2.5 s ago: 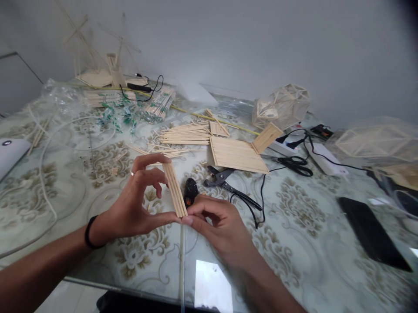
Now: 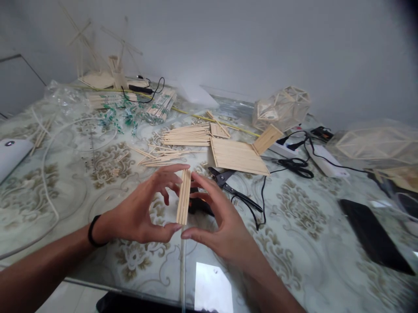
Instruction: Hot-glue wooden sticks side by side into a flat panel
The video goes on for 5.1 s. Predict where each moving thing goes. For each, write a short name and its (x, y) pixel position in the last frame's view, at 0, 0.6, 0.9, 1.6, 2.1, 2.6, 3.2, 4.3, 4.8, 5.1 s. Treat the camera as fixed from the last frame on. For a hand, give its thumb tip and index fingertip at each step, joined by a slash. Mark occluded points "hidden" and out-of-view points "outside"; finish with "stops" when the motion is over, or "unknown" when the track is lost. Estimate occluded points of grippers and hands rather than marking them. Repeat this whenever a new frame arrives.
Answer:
narrow panel of glued wooden sticks: (184, 197) (188, 202) (189, 206) (188, 209) (192, 217) (197, 208) (195, 208) (193, 210) (194, 204) (196, 205)
left hand: (179, 229)/(187, 187) (181, 240)/(187, 183) (180, 241)/(188, 185) (178, 238)/(193, 198) (171, 235)/(206, 203) (189, 226)/(189, 221) (186, 220)/(180, 233) (187, 219)/(178, 233) (188, 219)/(180, 234) (188, 219)/(183, 233)
right hand: (177, 230)/(191, 172) (182, 233)/(211, 167) (184, 235)/(205, 171) (202, 214)/(201, 176) (205, 194)/(203, 207) (206, 194)/(205, 206) (208, 195)/(204, 207) (200, 198)/(194, 204) (199, 194)/(193, 199) (194, 204)/(191, 195)

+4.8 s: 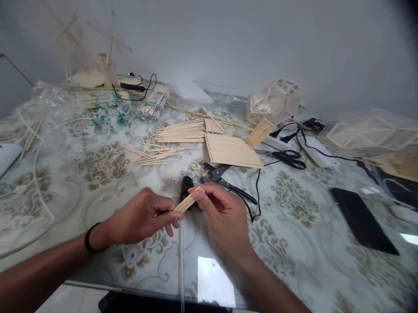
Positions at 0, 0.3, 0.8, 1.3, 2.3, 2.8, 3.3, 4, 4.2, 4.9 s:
narrow panel of glued wooden sticks: (189, 201) (190, 201) (191, 202) (192, 198) (193, 207) (192, 209) (188, 206) (190, 197) (190, 195) (187, 196)
left hand: (183, 216)/(176, 230) (183, 215)/(179, 229) (180, 214)/(174, 225) (182, 212)/(169, 226) (183, 213)/(170, 225) (178, 208)/(170, 220) (177, 207)/(168, 219) (180, 212)/(170, 227) (180, 210)/(168, 222) (179, 210)/(159, 220)
right hand: (192, 190)/(187, 195) (188, 200)/(185, 191) (185, 200)/(183, 210) (182, 200)/(181, 206) (182, 209)/(179, 213) (181, 216)/(184, 214) (176, 212)/(180, 204) (179, 203)/(188, 216) (180, 200)/(184, 210) (176, 204)/(180, 210)

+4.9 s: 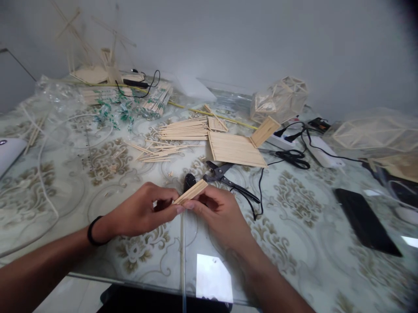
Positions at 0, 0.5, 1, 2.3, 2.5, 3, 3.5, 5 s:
narrow panel of glued wooden sticks: (191, 193) (189, 195) (192, 195) (195, 188) (194, 191) (183, 205) (178, 214) (186, 195)
left hand: (182, 207)/(162, 216) (181, 208)/(163, 221) (184, 213)/(171, 227) (185, 201)/(175, 210) (185, 199)/(178, 202) (180, 196)/(174, 201) (187, 208)/(178, 211) (189, 217)/(184, 171)
right hand: (180, 200)/(183, 206) (179, 201)/(187, 215) (180, 204)/(191, 219) (187, 196)/(194, 208) (186, 196)/(190, 206) (188, 199)/(179, 200) (182, 199)/(181, 185) (183, 198)/(191, 209)

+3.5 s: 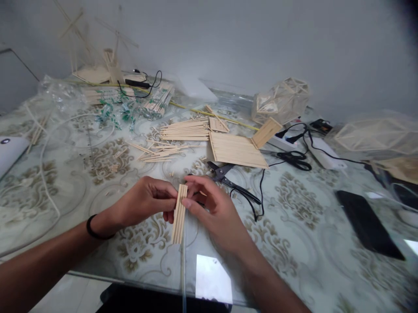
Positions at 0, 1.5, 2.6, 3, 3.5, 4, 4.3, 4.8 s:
narrow panel of glued wooden sticks: (179, 214) (187, 195) (172, 173) (173, 183) (173, 183) (175, 186) stops
black hot glue gun: (190, 182) (190, 182) (192, 194) (227, 191) (217, 207) (216, 211) (219, 212) (222, 211)
left hand: (187, 208)/(178, 211) (190, 217)/(185, 171) (170, 193)/(174, 150) (179, 209)/(172, 162) (178, 217)/(178, 156) (179, 221)/(181, 159) stops
right hand: (183, 199)/(183, 185) (184, 199)/(192, 209) (205, 206)/(195, 195) (208, 199)/(207, 203) (205, 222)/(207, 219) (202, 228)/(201, 226) (207, 231)/(194, 208) (209, 229)/(196, 206)

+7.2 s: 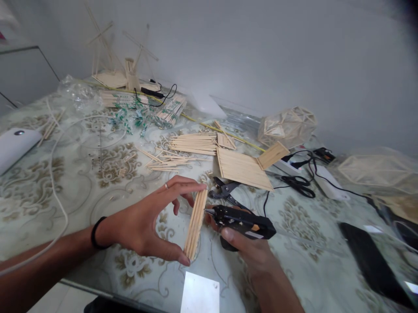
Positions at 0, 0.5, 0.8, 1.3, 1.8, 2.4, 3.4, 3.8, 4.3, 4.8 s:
narrow panel of glued wooden sticks: (196, 224) (197, 228) (198, 231) (198, 233) (198, 233) (162, 161) (151, 144) (180, 186) (190, 203) (189, 197)
black hot glue gun: (242, 223) (244, 221) (247, 219) (248, 218) (248, 216) (214, 201) (200, 196) stops
single wooden stick: hidden hidden hidden hidden hidden hidden hidden (205, 187) (208, 204) (217, 209)
left hand: (188, 275)/(210, 189) (187, 281)/(212, 191) (189, 281)/(214, 192) (186, 283)/(217, 195) (185, 285)/(217, 195) (162, 192)/(166, 137) (162, 168)/(147, 126) (180, 214)/(186, 159) (184, 227)/(204, 180) (183, 223)/(202, 171)
right hand: (221, 227)/(212, 212) (223, 224)/(214, 212) (225, 222)/(216, 211) (226, 219)/(220, 211) (226, 217)/(217, 206) (206, 205)/(208, 198) (168, 168)/(169, 166) (201, 191)/(209, 168) (204, 212)/(217, 180) (198, 218)/(213, 180)

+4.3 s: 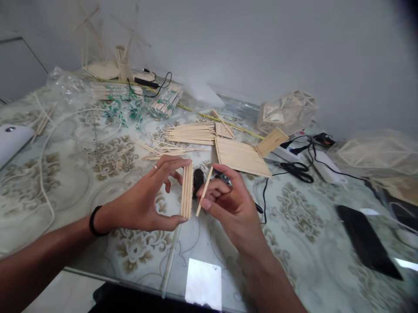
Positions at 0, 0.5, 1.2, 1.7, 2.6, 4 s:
narrow panel of glued wooden sticks: (187, 190) (185, 185) (186, 188) (188, 194) (189, 198) (190, 200)
single wooden stick: (204, 191) (214, 195) (205, 197) (202, 198) (198, 199) (195, 201)
left hand: (182, 215)/(199, 166) (181, 211)/(197, 158) (180, 210)/(198, 164) (182, 217)/(201, 171) (184, 221)/(203, 174) (185, 229)/(203, 173)
right hand: (201, 199)/(214, 167) (195, 205)/(210, 167) (206, 190)/(206, 175) (203, 193)/(202, 175) (198, 192)/(203, 176) (187, 235)/(198, 169)

